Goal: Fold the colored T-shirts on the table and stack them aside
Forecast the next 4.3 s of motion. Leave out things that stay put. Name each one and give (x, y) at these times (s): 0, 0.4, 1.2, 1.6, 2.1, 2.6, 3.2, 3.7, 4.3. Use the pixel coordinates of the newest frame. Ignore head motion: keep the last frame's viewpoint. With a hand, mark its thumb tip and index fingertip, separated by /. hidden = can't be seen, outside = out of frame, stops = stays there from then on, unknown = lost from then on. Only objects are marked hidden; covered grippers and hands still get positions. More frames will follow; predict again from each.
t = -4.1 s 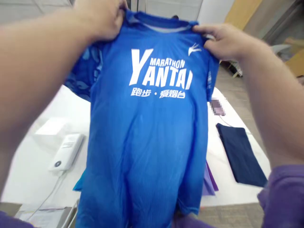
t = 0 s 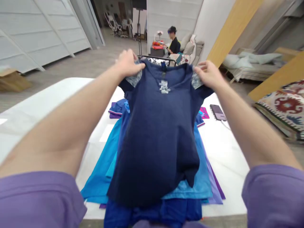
blue Yantai Marathon T-shirt: (199, 181) (199, 181) (199, 181) (167, 122) (130, 106) (91, 103) (72, 105) (80, 110) (79, 119)
navy T-shirt with gray shoulders: (159, 130) (156, 141) (153, 136) (143, 123) (118, 109) (88, 106) (39, 111) (54, 111) (55, 113)
pile of blue and purple T-shirts: (152, 206) (152, 206) (152, 206) (137, 174) (104, 142) (70, 135) (36, 141) (46, 140) (37, 144)
white power bank: hidden (70, 157) (70, 157) (72, 156) (65, 169) (60, 171) (53, 172) stops
left hand: (146, 67)/(132, 59) (149, 116)/(144, 108) (169, 159)/(159, 141) (72, 166)/(49, 160) (56, 182)/(44, 168) (52, 188)/(27, 169) (38, 127)/(34, 123) (48, 128)/(38, 125) (35, 134)/(28, 128)
right hand: (191, 73)/(197, 70) (174, 134)/(174, 122) (141, 138)/(144, 123) (127, 123)/(133, 111) (101, 109)/(106, 100) (62, 104)/(74, 96) (87, 127)/(91, 116) (62, 143)/(71, 128) (108, 101)/(112, 95)

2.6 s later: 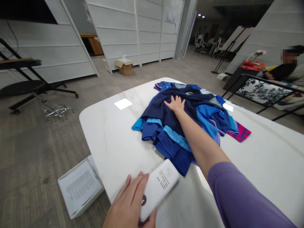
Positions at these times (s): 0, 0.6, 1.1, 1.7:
blue Yantai Marathon T-shirt: (207, 118) hidden (245, 140) (231, 143)
navy T-shirt with gray shoulders: (178, 111) (167, 107) (166, 108) (162, 108)
pile of blue and purple T-shirts: (173, 142) (183, 155) (162, 140) (158, 142)
left hand: (146, 203)/(150, 174) (167, 126)/(159, 116) (152, 119)/(145, 111) (143, 119)/(139, 110)
right hand: (164, 101)/(172, 96) (186, 141)/(189, 128) (164, 147)/(169, 131) (207, 118)/(210, 111)

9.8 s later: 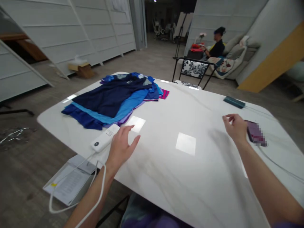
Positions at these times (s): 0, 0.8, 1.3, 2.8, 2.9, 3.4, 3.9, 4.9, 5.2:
navy T-shirt with gray shoulders: (109, 96) (107, 94) (138, 116) (184, 146) (184, 146) (184, 146) (182, 149) (197, 156) (197, 156)
left hand: (137, 136)/(134, 126) (110, 111)/(112, 111) (154, 147)/(156, 148) (182, 121)/(179, 111) (179, 135)/(176, 123) (151, 165)/(147, 154) (146, 164)/(143, 163) (181, 199)/(190, 195) (189, 188)/(197, 178)
right hand: (225, 117)/(226, 117) (145, 84)/(145, 87) (175, 97)/(180, 94) (202, 136)/(208, 128) (197, 156)/(203, 142) (194, 178)/(199, 161) (161, 101)/(168, 100) unknown

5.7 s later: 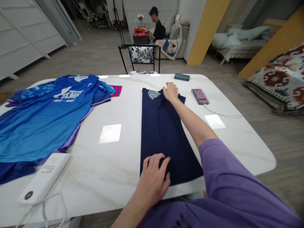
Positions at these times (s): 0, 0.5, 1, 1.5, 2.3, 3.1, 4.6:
navy T-shirt with gray shoulders: (164, 136) (163, 136) (158, 136) (154, 137) (152, 137) (161, 171) (174, 135)
left hand: (170, 173)/(172, 159) (208, 178)/(201, 170) (183, 173)/(188, 173) (158, 177)/(161, 170) (159, 186)/(159, 164) outside (185, 163)/(185, 161)
right hand: (164, 88)/(166, 85) (180, 96)/(180, 94) (169, 88)/(167, 85) (141, 88)/(142, 86) (151, 109)/(149, 104) (193, 226)/outside (183, 118)/(184, 116)

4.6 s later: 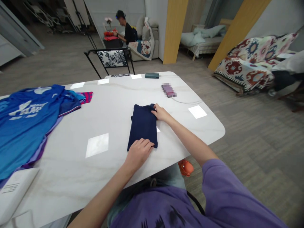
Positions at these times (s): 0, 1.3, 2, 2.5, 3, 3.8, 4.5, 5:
blue Yantai Marathon T-shirt: (19, 130) (19, 130) (19, 130) outside (4, 137) outside (10, 130) (68, 130)
navy T-shirt with gray shoulders: (143, 127) (190, 128) hidden hidden hidden hidden hidden (151, 104)
left hand: (153, 147)/(154, 146) (110, 139)/(109, 130) (17, 167)/(20, 165) outside outside/(5, 172) outside (2, 168)/(7, 170) (87, 153)/(88, 155)
right hand: (152, 111)/(153, 109) (169, 110)/(167, 104) (59, 109)/(60, 106) (70, 87)/(73, 86) (71, 95)/(78, 88) (83, 89)/(81, 89) (90, 95)/(88, 94) (115, 87)/(113, 86)

